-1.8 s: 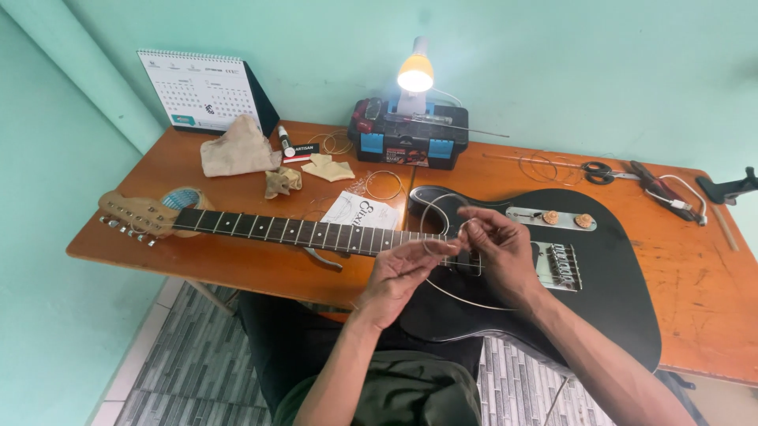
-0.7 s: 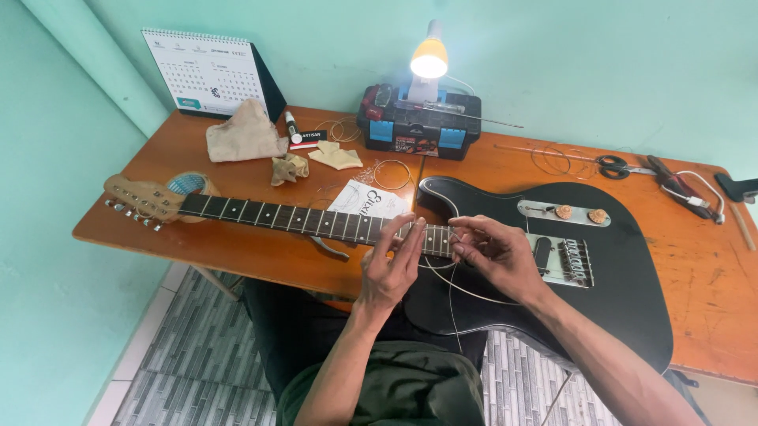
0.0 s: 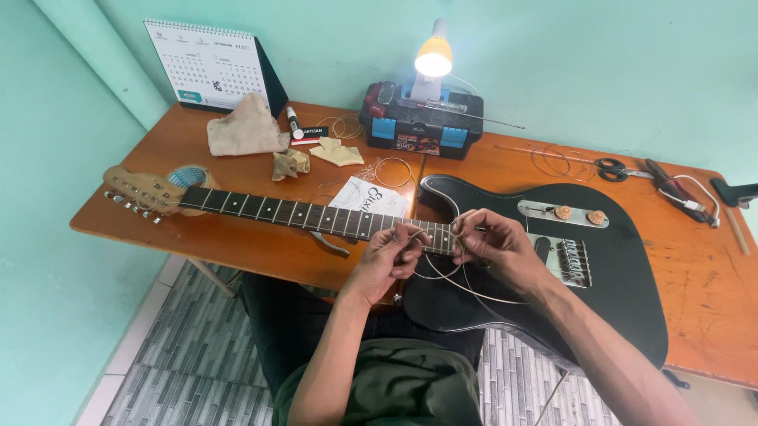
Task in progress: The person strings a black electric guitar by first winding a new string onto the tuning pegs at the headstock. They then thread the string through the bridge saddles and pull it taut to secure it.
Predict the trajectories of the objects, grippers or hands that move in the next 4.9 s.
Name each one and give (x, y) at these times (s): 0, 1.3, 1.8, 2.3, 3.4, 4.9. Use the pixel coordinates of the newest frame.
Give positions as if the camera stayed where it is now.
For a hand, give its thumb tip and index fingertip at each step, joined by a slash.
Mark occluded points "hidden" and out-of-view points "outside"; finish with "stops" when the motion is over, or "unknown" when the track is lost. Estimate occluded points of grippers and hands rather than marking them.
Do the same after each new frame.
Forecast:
thin metal guitar string: (434, 251) (431, 240) (420, 229) (438, 236) (441, 258) (432, 273)
left hand: (403, 222)/(429, 238) (401, 219)/(415, 229) (388, 216)/(403, 221) (408, 229)/(424, 245) (426, 247)/(445, 233) (429, 254)/(421, 242)
right hand: (462, 237)/(459, 236) (454, 245)/(455, 240) (459, 245)/(446, 223) (461, 241)/(456, 226) (449, 242)/(443, 238) (451, 262)/(440, 258)

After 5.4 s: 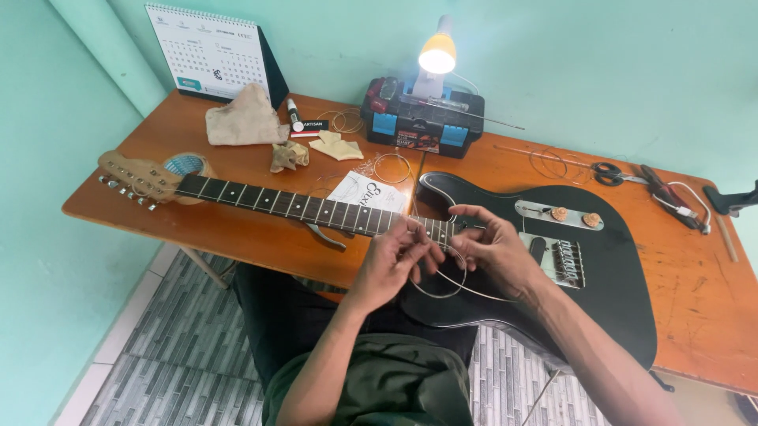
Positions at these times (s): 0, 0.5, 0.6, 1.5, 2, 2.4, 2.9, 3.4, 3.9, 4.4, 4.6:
thin metal guitar string: (438, 263) (442, 247) (434, 247) (443, 253) (427, 262) (419, 251) (407, 230) (436, 259) (432, 258) (409, 234) (411, 228)
left hand: (430, 244)/(427, 246) (414, 237)/(429, 245) (413, 233)/(425, 242) (425, 240)/(439, 211) (392, 237)/(419, 256) (387, 219)/(407, 236) (373, 222)/(397, 230) (412, 228)/(433, 248) (417, 230)/(431, 252) (370, 216)/(385, 224) (378, 220)/(393, 224)
right hand: (452, 244)/(454, 212) (446, 253)/(448, 224) (445, 247)/(440, 238) (484, 225)/(492, 205) (472, 260)/(475, 246) (454, 256)/(449, 262) (471, 240)/(455, 231) (456, 268)/(443, 229) (458, 251)/(455, 251) (483, 255)/(467, 236) (473, 248)/(456, 215)

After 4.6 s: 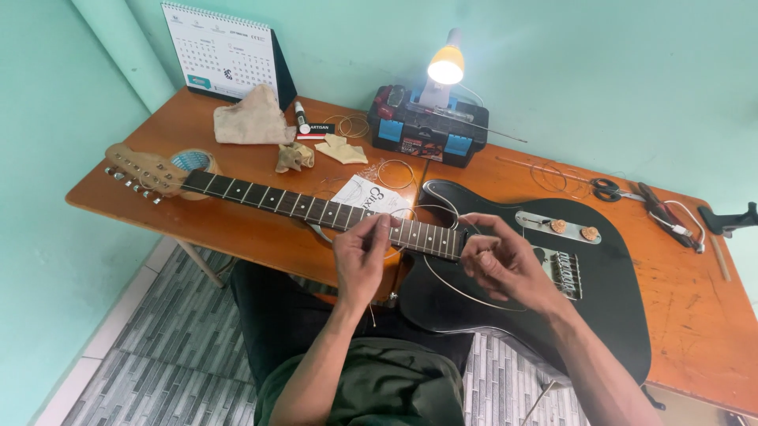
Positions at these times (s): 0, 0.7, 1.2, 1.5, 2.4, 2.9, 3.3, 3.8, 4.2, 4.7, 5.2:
thin metal guitar string: (417, 231) (429, 249) (421, 232) (433, 242) (444, 285) (446, 252) (418, 232) (441, 256) (445, 259) (438, 263) (393, 289)
left hand: (385, 222)/(399, 227) (405, 238)/(420, 232) (387, 230)/(396, 216) (414, 232)/(441, 222) (437, 264)/(449, 223) (425, 239)/(439, 264) (386, 224)/(408, 234) (417, 239)/(440, 217) (413, 241)/(442, 228) (333, 211)/(420, 210) (301, 201)/(318, 200)
right hand: (477, 253)/(461, 220) (459, 267)/(444, 285) (467, 253)/(452, 228) (459, 263)/(443, 219) (447, 286)/(443, 252) (471, 242)/(470, 229) (455, 256)/(444, 243) (469, 282)/(454, 225) (508, 229)/(500, 209) (521, 271)/(469, 212) (510, 259)/(502, 277)

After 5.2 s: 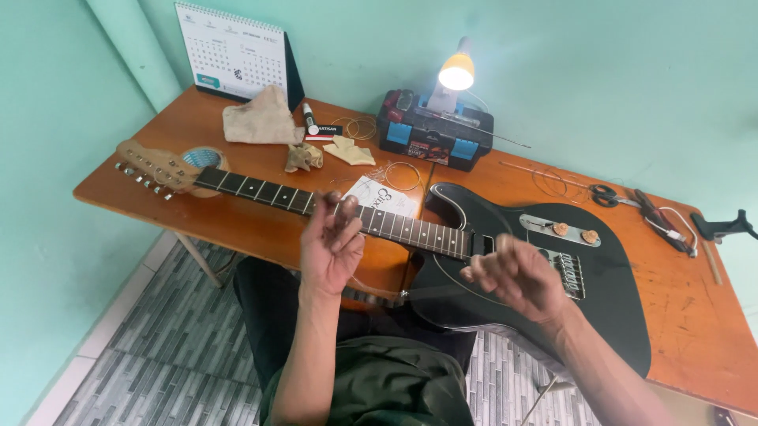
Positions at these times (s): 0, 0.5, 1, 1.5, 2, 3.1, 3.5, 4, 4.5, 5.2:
thin metal guitar string: (409, 284) (410, 291) (322, 252) (396, 273) (430, 261) (504, 316) (545, 329) (531, 284) (507, 284) (508, 285)
left hand: (318, 198)/(336, 196) (320, 198)/(339, 210) (335, 206)/(349, 229) (358, 214)/(369, 199) (307, 232)/(317, 256) (497, 351)/(510, 366) (493, 374)/(521, 373) (469, 307)/(490, 298) (452, 299)/(474, 295) (449, 308)/(469, 297)
right hand: (523, 256)/(513, 273) (506, 216)/(488, 224) (432, 285)/(443, 242) (431, 272)/(415, 268) (500, 265)/(482, 261) (487, 274)/(475, 242) (553, 273)/(549, 266) (670, 302)/(672, 302) (641, 289)/(645, 283) (638, 288)/(637, 286)

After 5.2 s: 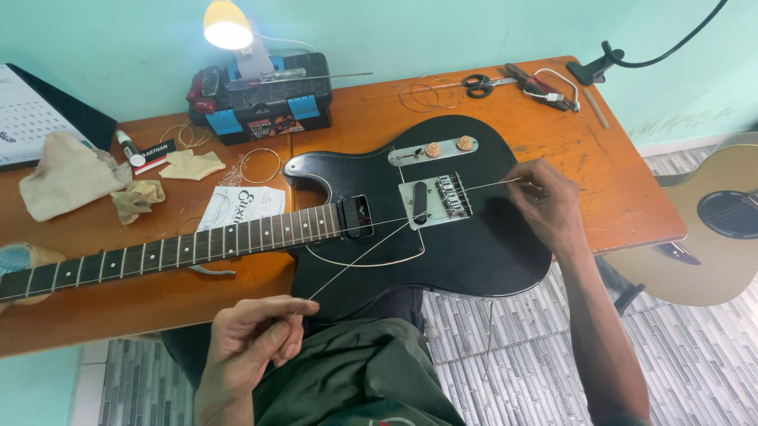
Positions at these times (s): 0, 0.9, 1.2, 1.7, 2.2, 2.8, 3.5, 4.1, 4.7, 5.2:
thin metal guitar string: (367, 253) (367, 255) (367, 253) (368, 251) (361, 239) (361, 238) (358, 242) (364, 227) (391, 168) (397, 159)
left hand: (289, 324)/(309, 300) (299, 322)/(319, 300) (301, 320)/(320, 298) (301, 318)/(323, 296) (291, 312)/(311, 290) (288, 313)/(308, 292) (289, 314)/(308, 294) (293, 304)/(312, 281) (314, 271)/(327, 249) (333, 269)/(344, 248)
right hand: (513, 182)/(509, 182) (516, 181)/(520, 190) (511, 184)/(514, 191) (514, 183)/(516, 191) (504, 188)/(500, 186) (511, 186)/(501, 185) (506, 188)/(493, 185) (508, 187)/(498, 182) (544, 191)/(520, 184) (531, 184)/(509, 182)

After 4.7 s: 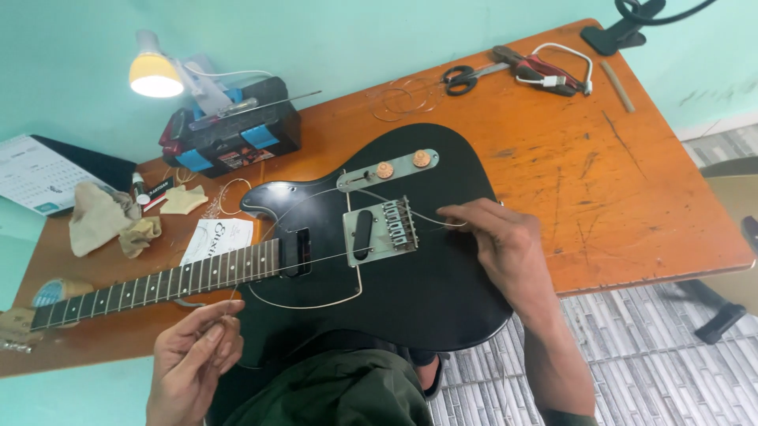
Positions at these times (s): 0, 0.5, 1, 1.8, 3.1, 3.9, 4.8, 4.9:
thin metal guitar string: (290, 209) (297, 198) (290, 198) (332, 301) (315, 331) (341, 344) (350, 380) (349, 383)
left hand: (222, 327)/(240, 300) (241, 324)/(257, 297) (231, 330)/(248, 304) (258, 397)/(282, 377) (243, 403)/(270, 387) (258, 414)/(281, 395) (374, 281)/(367, 232) (378, 283)/(368, 233)
right hand: (476, 219)/(442, 215) (463, 210)/(435, 211) (456, 212)/(425, 209) (445, 230)/(423, 231) (415, 237)/(401, 245) (432, 224)/(419, 222) (433, 219)/(422, 224) (428, 220)/(415, 224)

